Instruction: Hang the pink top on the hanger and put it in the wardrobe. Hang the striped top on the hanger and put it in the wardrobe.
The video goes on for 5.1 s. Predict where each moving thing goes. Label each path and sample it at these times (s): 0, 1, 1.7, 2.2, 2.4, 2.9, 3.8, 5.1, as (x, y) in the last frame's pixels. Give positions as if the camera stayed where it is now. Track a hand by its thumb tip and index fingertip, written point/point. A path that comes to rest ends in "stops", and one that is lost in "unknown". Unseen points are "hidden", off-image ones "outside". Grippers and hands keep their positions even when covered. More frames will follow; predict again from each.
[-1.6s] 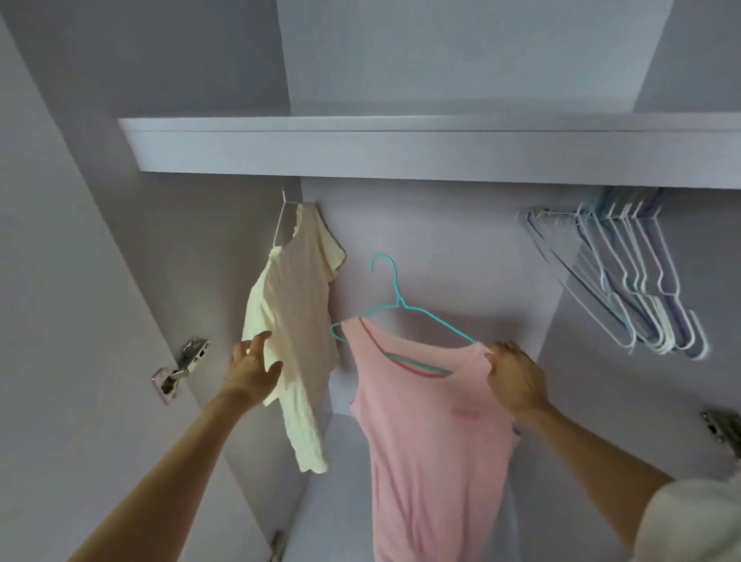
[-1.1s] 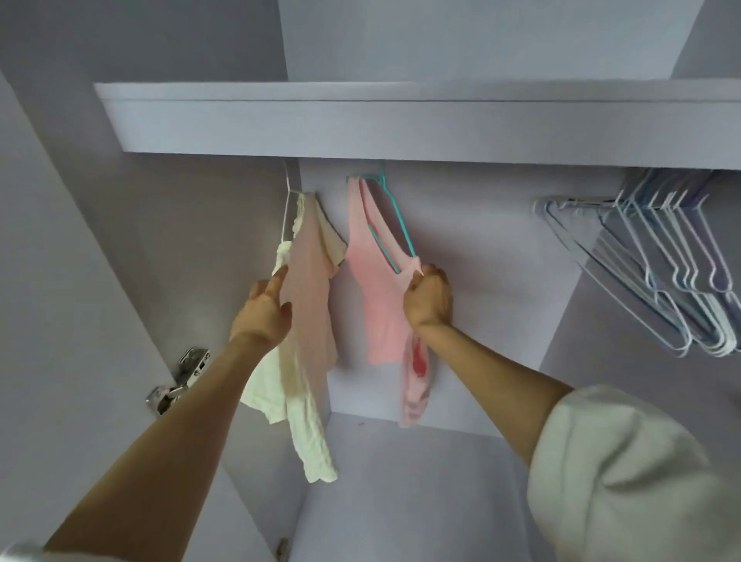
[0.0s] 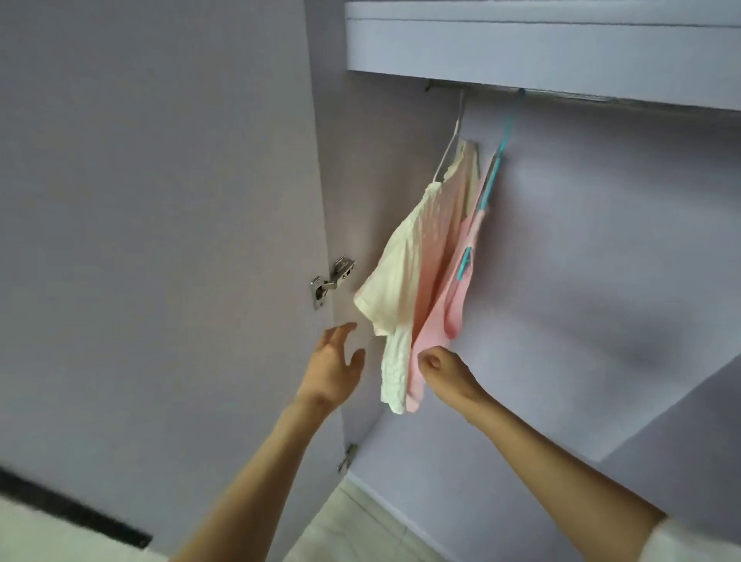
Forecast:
blue striped top: hidden hidden hidden hidden hidden outside (527, 489) (613, 430)

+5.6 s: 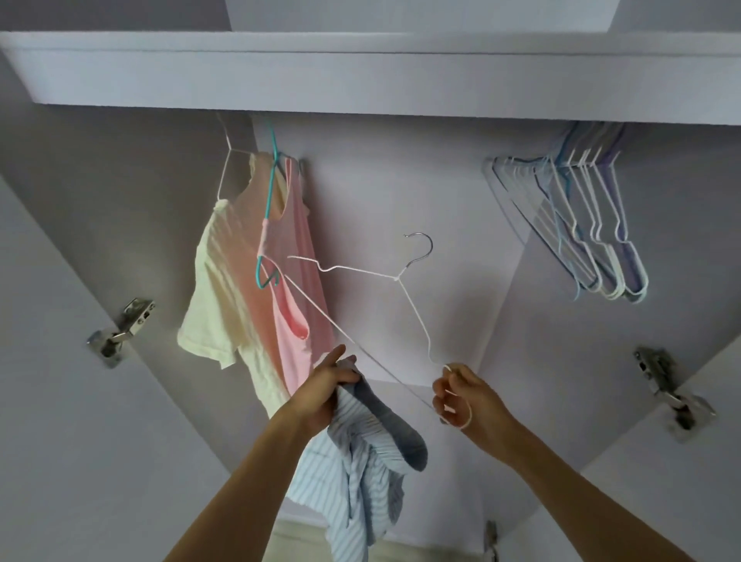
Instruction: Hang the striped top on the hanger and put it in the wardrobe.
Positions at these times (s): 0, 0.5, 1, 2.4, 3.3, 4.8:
blue striped top: (359, 458) (378, 464) (352, 473) (308, 430) (322, 445) (350, 436)
white wire hanger: (376, 313) (394, 354) (394, 332) (331, 355) (324, 364) (331, 357)
left hand: (356, 378)/(350, 349) (400, 384)/(398, 346) (353, 388)/(364, 345) (163, 392)/(183, 362) (239, 393)/(234, 379) (264, 378)/(274, 365)
right hand: (444, 376)/(442, 379) (425, 377)/(421, 371) (436, 323)/(433, 342) (364, 312)/(362, 332) (350, 313)/(357, 335) (442, 359)/(431, 356)

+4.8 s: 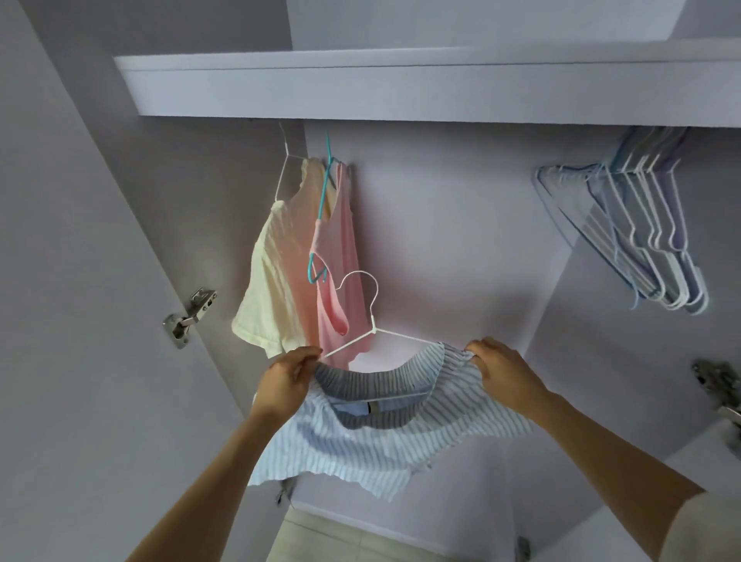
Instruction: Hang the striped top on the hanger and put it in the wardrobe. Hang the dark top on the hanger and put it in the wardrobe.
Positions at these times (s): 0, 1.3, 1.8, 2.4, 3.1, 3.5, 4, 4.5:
pink sleeveless top: (338, 272) (319, 314) (319, 304) (334, 274) stops
blue striped top: (388, 423) (367, 263) (368, 270) (374, 238) stops
white wire hanger: (374, 345) (362, 158) (369, 168) stops
left hand: (308, 363)/(317, 353) (306, 255)/(310, 263) (309, 258)/(310, 263) (161, 496)/(157, 476) unknown
right hand: (479, 358)/(467, 355) (383, 225)/(387, 212) (370, 240)/(383, 227) (252, 455)/(238, 457) unknown

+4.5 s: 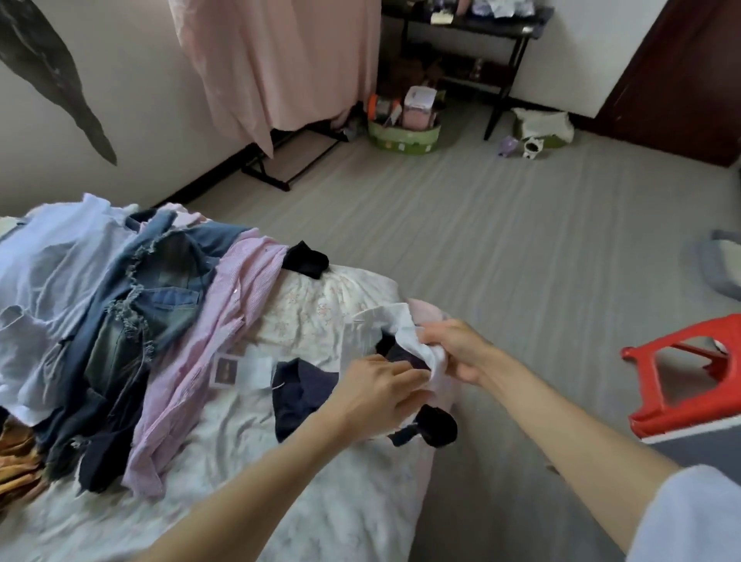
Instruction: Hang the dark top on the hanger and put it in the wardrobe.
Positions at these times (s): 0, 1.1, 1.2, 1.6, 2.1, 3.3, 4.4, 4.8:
dark top with white collar: (365, 382) outside outside hidden hidden hidden hidden hidden
left hand: (431, 386)/(417, 387) outside outside outside unknown

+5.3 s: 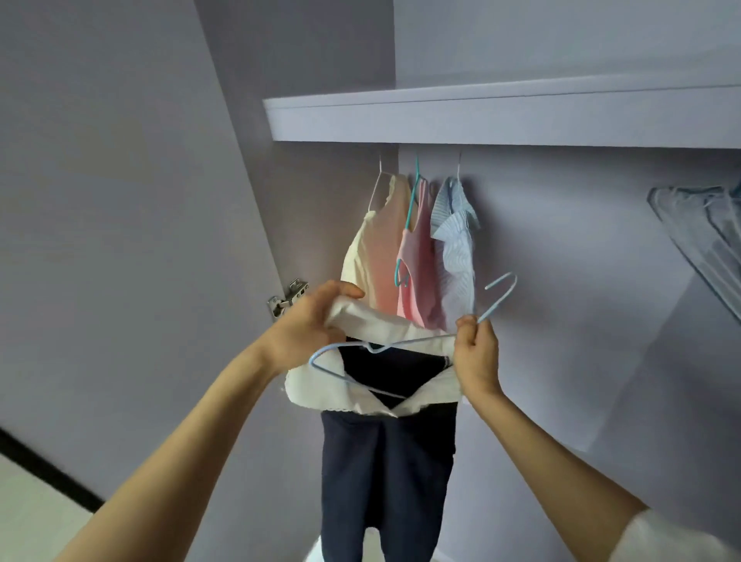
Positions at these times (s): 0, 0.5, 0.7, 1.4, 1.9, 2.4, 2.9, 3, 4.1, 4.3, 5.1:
dark top with white collar: (384, 417) (383, 400) (387, 395) (398, 403) (408, 415) (403, 400) (422, 417) (425, 418) (404, 399) (403, 402) (524, 486)
light blue hanger: (417, 351) (412, 324) (409, 330) (405, 340) (425, 327) (446, 332) (432, 337) (432, 337) (390, 317) (400, 320) (499, 389)
left hand: (344, 335)/(364, 298) (308, 349)/(315, 346) (306, 326)/(313, 323) (335, 321)/(335, 325) (347, 353)/(339, 310) (293, 330)/(298, 312) (381, 345)/(389, 324) (395, 347)/(403, 322) (343, 315)/(351, 319) (354, 317)/(362, 321) (440, 349)/(439, 339)
right hand: (467, 320)/(454, 326) (472, 295)/(465, 305) (473, 300)/(467, 306) (425, 318)/(433, 327) (434, 297)/(435, 313) (466, 304)/(466, 319) (440, 307)/(442, 322) (433, 312)/(436, 327) (486, 333)/(469, 317) (500, 338)/(484, 310) (592, 444)/(598, 444)

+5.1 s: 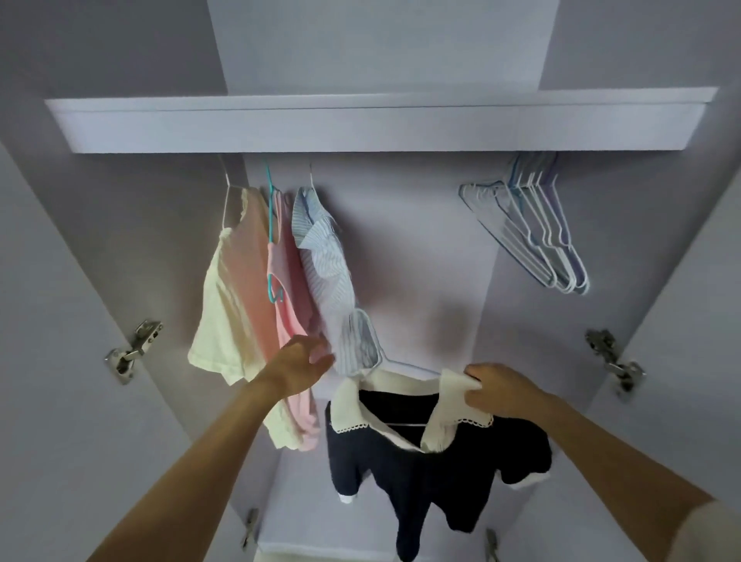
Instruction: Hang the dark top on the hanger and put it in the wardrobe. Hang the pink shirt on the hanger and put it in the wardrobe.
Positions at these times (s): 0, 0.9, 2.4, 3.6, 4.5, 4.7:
blue striped top: (330, 278) (331, 276) (281, 285) hidden hidden hidden
white wire hanger: (313, 188) (312, 193) (280, 184) hidden hidden hidden
dark top with white collar: (428, 452) (412, 342) (322, 298) hidden hidden hidden
light blue hanger: (391, 373) (408, 250) (321, 207) hidden hidden hidden
left hand: (331, 353)/(328, 344) (363, 282)/(353, 251) (274, 287)/(284, 266) unknown
right hand: (468, 394)/(472, 393) (432, 298)/(442, 287) (317, 262)/(327, 238) unknown

